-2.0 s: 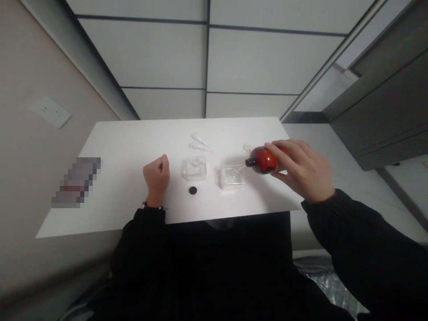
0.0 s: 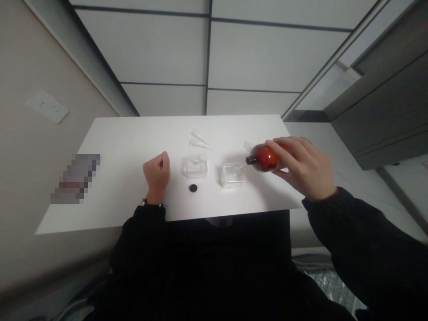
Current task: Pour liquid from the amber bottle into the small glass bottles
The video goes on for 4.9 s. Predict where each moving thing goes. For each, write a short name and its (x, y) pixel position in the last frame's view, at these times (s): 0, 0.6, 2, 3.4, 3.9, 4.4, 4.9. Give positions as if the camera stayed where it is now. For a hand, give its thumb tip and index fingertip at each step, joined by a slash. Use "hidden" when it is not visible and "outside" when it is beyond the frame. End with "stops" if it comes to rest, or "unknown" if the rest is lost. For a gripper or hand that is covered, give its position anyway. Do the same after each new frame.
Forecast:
amber bottle: (265, 158) (264, 159) (288, 168) (296, 189) (262, 185) (245, 182) (245, 178)
small square clear glass bottle: (195, 166) (195, 166) (195, 166) (215, 184) (218, 187) stops
left hand: (165, 154)/(160, 170) (165, 154)/(159, 170) (226, 173)/(223, 155) (215, 197)/(212, 163) (157, 148)/(155, 159) (158, 146)/(152, 165) (160, 145)/(153, 164)
right hand: (276, 161)/(265, 142) (273, 161)/(264, 145) (272, 181)/(291, 152) (280, 200)/(299, 172) (257, 192)/(267, 167) (248, 185)/(247, 164) (250, 180)/(244, 163)

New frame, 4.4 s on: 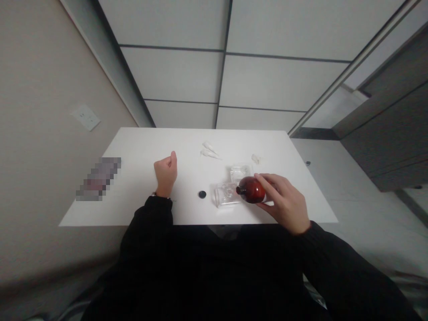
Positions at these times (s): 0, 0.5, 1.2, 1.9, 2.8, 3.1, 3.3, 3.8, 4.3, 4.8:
amber bottle: (253, 190) (254, 186) (253, 184) (254, 184) (255, 182) stops
right hand: (256, 194)/(255, 172) (258, 189)/(252, 171) (258, 188)/(249, 170) (261, 187)/(247, 170) (261, 184)/(248, 168) (261, 185)/(248, 168) (262, 185)/(248, 168) (261, 185)/(249, 167) (264, 183)/(251, 169) (263, 182)/(249, 165)

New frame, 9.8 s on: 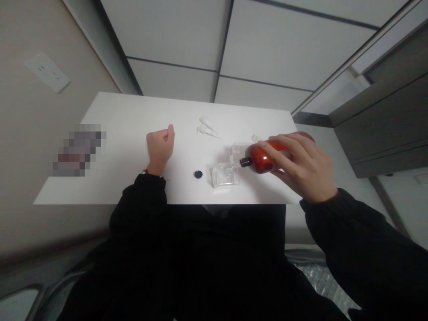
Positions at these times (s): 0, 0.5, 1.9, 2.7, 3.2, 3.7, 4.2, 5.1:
amber bottle: (267, 155) (269, 154) (270, 153) (270, 153) (269, 154) (268, 155) (264, 158) (309, 140)
right hand: (272, 159)/(256, 142) (272, 158)/(258, 142) (275, 157)/(257, 140) (272, 159)/(254, 143) (271, 159)/(254, 145) (270, 158)/(253, 145) (264, 163)/(246, 150) (280, 157)/(318, 108)

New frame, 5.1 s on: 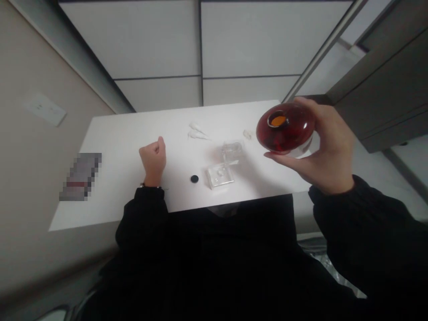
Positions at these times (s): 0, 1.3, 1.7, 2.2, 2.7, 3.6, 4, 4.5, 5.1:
amber bottle: (286, 130) (368, 180) (368, 183) (333, 181) (275, 167) (241, 159) (240, 159) (238, 157) (239, 156)
small square clear glass bottle: (219, 176) (214, 154) (213, 153) (212, 157) (217, 172) stops
left hand: (160, 139)/(155, 155) (211, 162)/(207, 138) (213, 163)/(212, 139) (212, 167)/(211, 143) (208, 169)/(203, 141) (163, 144)/(164, 135) (165, 145)/(166, 135) stops
right hand: (264, 151)/(287, 99) (342, 192)/(375, 156) (341, 196)/(372, 159) (315, 191)/(346, 157) (268, 180)/(281, 149) (246, 165)/(235, 146) (247, 163)/(233, 147) (247, 161)/(228, 147) (249, 157)/(226, 148)

